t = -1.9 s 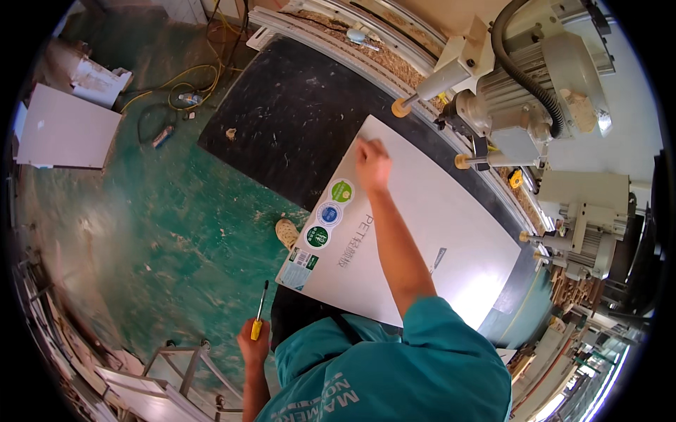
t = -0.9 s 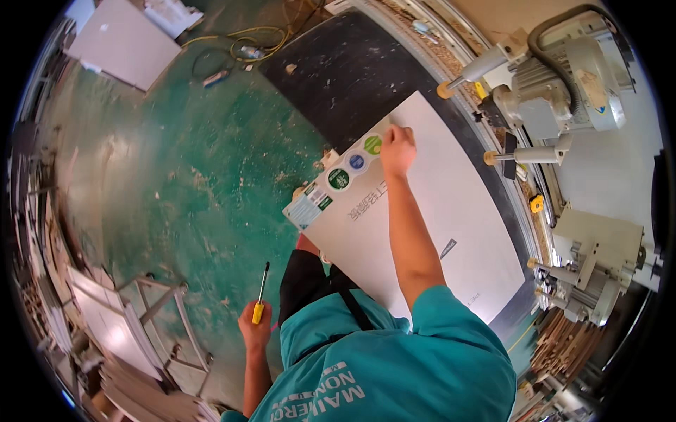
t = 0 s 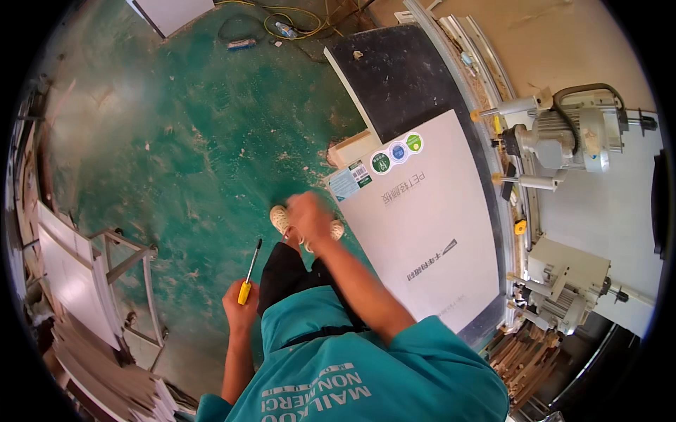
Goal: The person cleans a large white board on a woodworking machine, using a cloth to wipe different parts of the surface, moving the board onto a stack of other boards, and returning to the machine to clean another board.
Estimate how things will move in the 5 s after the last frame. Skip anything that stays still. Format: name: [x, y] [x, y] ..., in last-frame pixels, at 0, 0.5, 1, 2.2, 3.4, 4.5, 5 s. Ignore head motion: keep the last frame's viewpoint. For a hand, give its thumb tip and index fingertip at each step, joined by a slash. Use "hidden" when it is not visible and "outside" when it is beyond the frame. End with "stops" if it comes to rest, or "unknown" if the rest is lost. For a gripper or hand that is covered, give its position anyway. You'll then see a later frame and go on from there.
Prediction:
yellow air blow gun with pink hose: [245, 291] [273, 330] [322, 364] [392, 392] [368, 404] [393, 406] [393, 404]
small metal scraper blade: [368, 158] [327, 177] hidden [454, 329] hidden hidden hidden
left hand: [255, 285]/[251, 285] [279, 321]/[276, 322] [328, 357]/[324, 357] [398, 390]/[392, 390] [374, 399]/[370, 398] [396, 401]/[394, 400] [397, 399]/[395, 399]
right hand: [296, 208]/[295, 207] [340, 181]/[333, 179] [387, 279]/[380, 278] [455, 332]/[456, 329] [405, 358]/[406, 358] [418, 350]/[417, 349] [420, 346]/[421, 344]

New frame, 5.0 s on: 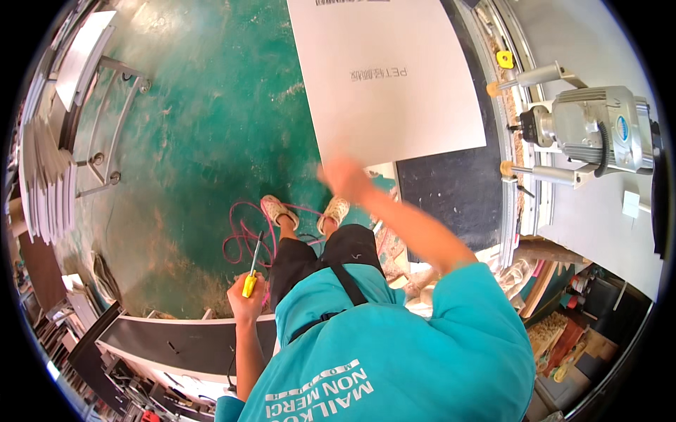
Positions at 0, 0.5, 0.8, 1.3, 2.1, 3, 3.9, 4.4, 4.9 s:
yellow air blow gun with pink hose: [249, 285] [205, 246] [199, 198] [221, 75] [293, 13] [285, 21] outside [386, 32] [275, 97]
small metal scraper blade: hidden [350, 126] [319, 92] [412, 127] hidden hidden hidden hidden hidden
left hand: [259, 278]/[257, 278] [216, 246]/[211, 250] [208, 200]/[203, 205] [226, 84]/[215, 87] [296, 25]/[287, 26] [280, 32]/[277, 31] outside [343, 12]/[376, 15] outside
right hand: [332, 175]/[336, 175] [359, 135]/[361, 131] [323, 107]/[327, 103] [404, 122]/[405, 120] [466, 147]/[466, 147] [276, 192]/[279, 187] [638, 138]/[639, 141] [388, 39]/[385, 42] [268, 89]/[288, 105]

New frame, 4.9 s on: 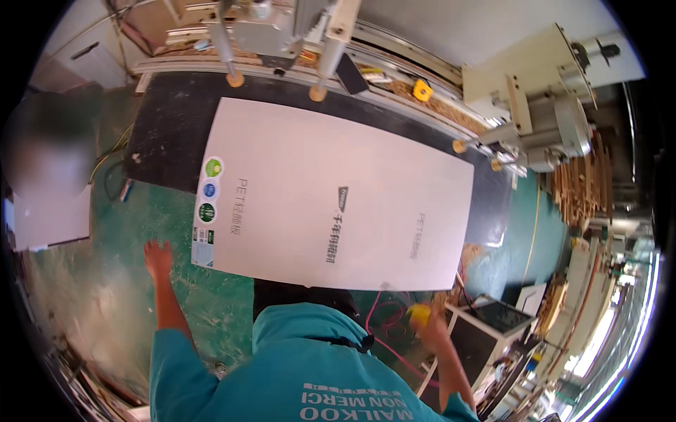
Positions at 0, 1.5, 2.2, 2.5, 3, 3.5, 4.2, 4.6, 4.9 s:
large white board: [333, 198] [352, 201] [468, 209] [466, 188] [426, 218] [376, 209] [392, 209] [387, 218] [387, 218]
yellow air blow gun with pink hose: [418, 314] [453, 357] [539, 315] [434, 304] [424, 293] [423, 296] [462, 316] [424, 315] [386, 301]
left hand: [170, 242]/[156, 236] [312, 277]/[326, 261] [472, 212]/[480, 196] [494, 175]/[476, 163] [467, 161]/[422, 143] [402, 143]/[374, 141] [380, 161]/[383, 144] [330, 240]/[333, 225] [204, 262]/[195, 254]
right hand: [414, 319]/[423, 307] [455, 362]/[455, 352] [525, 319]/[526, 314] [441, 308]/[442, 299] [429, 285]/[426, 277] [422, 285]/[421, 286] [446, 319]/[444, 322] [423, 317]/[421, 319] [383, 313]/[385, 314]

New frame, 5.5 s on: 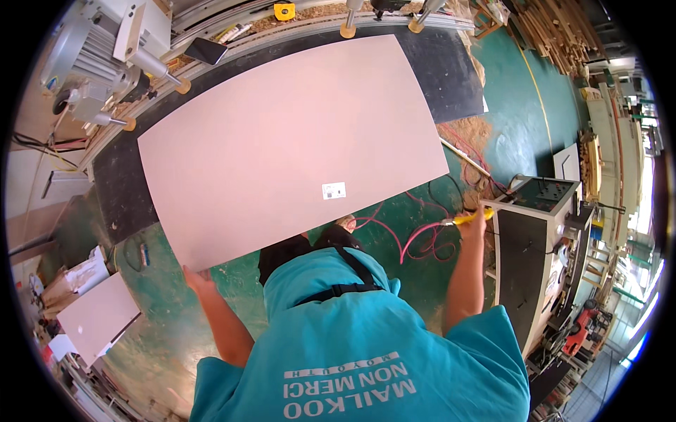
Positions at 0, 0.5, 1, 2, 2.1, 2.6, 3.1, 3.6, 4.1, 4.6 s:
large white board: [290, 148] [294, 140] [307, 122] [300, 131] [308, 121] stops
yellow air blow gun with pink hose: [484, 214] [445, 168] [463, 158] [353, 155] [326, 163] [249, 152] [264, 138] [300, 173] [308, 156] [288, 152]
small metal scraper blade: hidden hidden hidden hidden hidden hidden hidden [424, 38] [416, 80] [454, 140]
left hand: [183, 263]/[188, 261] [203, 254]/[209, 251] [215, 228]/[218, 228] [229, 185]/[211, 171] [227, 186]/[210, 172] [271, 150]/[269, 137] [277, 135]/[279, 134] [309, 167]/[306, 166] [320, 150]/[316, 154] [299, 151]/[299, 156]
right hand: [481, 203]/[472, 208] [436, 155]/[434, 157] [452, 147]/[451, 148] [339, 171]/[357, 169] [318, 169]/[338, 168] [261, 162]/[265, 139] outside [428, 42]/[425, 41] [424, 83]/[424, 81] [459, 154]/[456, 152]

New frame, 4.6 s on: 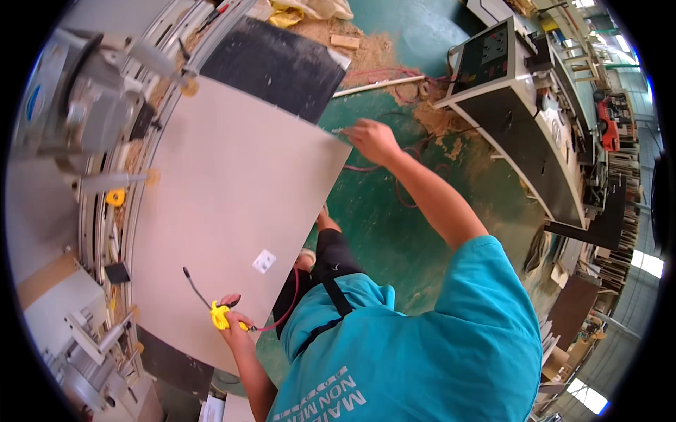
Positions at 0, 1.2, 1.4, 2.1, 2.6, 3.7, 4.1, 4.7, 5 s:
large white board: [224, 216] [224, 216] [224, 216] [224, 216] [224, 216] [224, 216] [224, 216] [233, 216] [251, 250]
yellow air blow gun with pink hose: [220, 314] outside outside outside [254, 421] [237, 387] [242, 364] [254, 368] [278, 384]
small metal scraper blade: [340, 132] hidden hidden [168, 315] hidden [247, 318] [76, 190] [219, 203] [225, 143]
left hand: [224, 312]/[230, 300] [250, 420]/[247, 412] outside/[241, 415] outside/[254, 417] [252, 418]/[254, 410] [242, 387]/[247, 389] [243, 361]/[242, 360] [250, 355]/[252, 354] [264, 379]/[265, 372]
right hand: [356, 141]/[352, 141] [248, 364]/[247, 360] [250, 390]/[246, 386] [172, 315]/[170, 311] [235, 357]/[231, 354] [256, 323]/[254, 317] [63, 190]/[58, 181] [224, 204]/[222, 195] [233, 146]/[231, 140]

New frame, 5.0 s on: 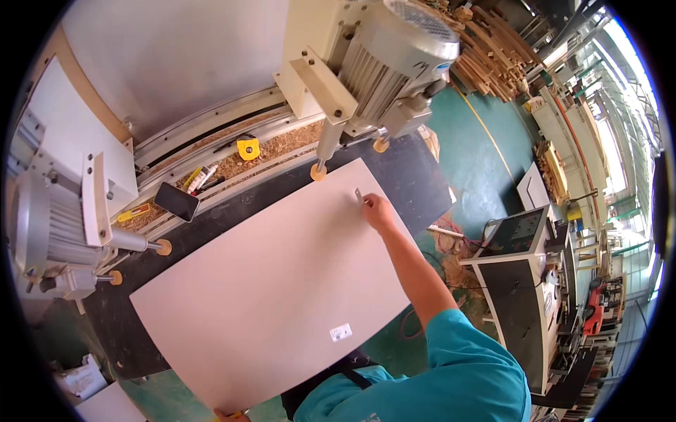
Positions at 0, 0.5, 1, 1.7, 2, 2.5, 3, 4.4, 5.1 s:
large white board: [280, 290] [284, 295] [284, 290] [290, 287] [291, 284] [285, 281] [285, 281] [274, 276] [277, 282]
yellow air blow gun with pink hose: [224, 418] outside outside outside [238, 421] outside outside [475, 234] [227, 260]
small metal scraper blade: [359, 197] [299, 197] hidden hidden hidden [138, 288] [215, 330] hidden hidden
left hand: [213, 405]/[215, 399] [228, 411]/[227, 411] [236, 410]/[234, 412] [236, 410]/[235, 412] [234, 410]/[232, 412] outside outside [240, 388]/[227, 396] [266, 379]/[268, 380]
right hand: [365, 204]/[363, 199] [295, 199]/[297, 190] [132, 317]/[130, 314] [139, 296]/[133, 294] [134, 291]/[132, 288] [147, 299]/[148, 297] [229, 325]/[224, 324] [472, 243]/[472, 248] [234, 256]/[218, 248]

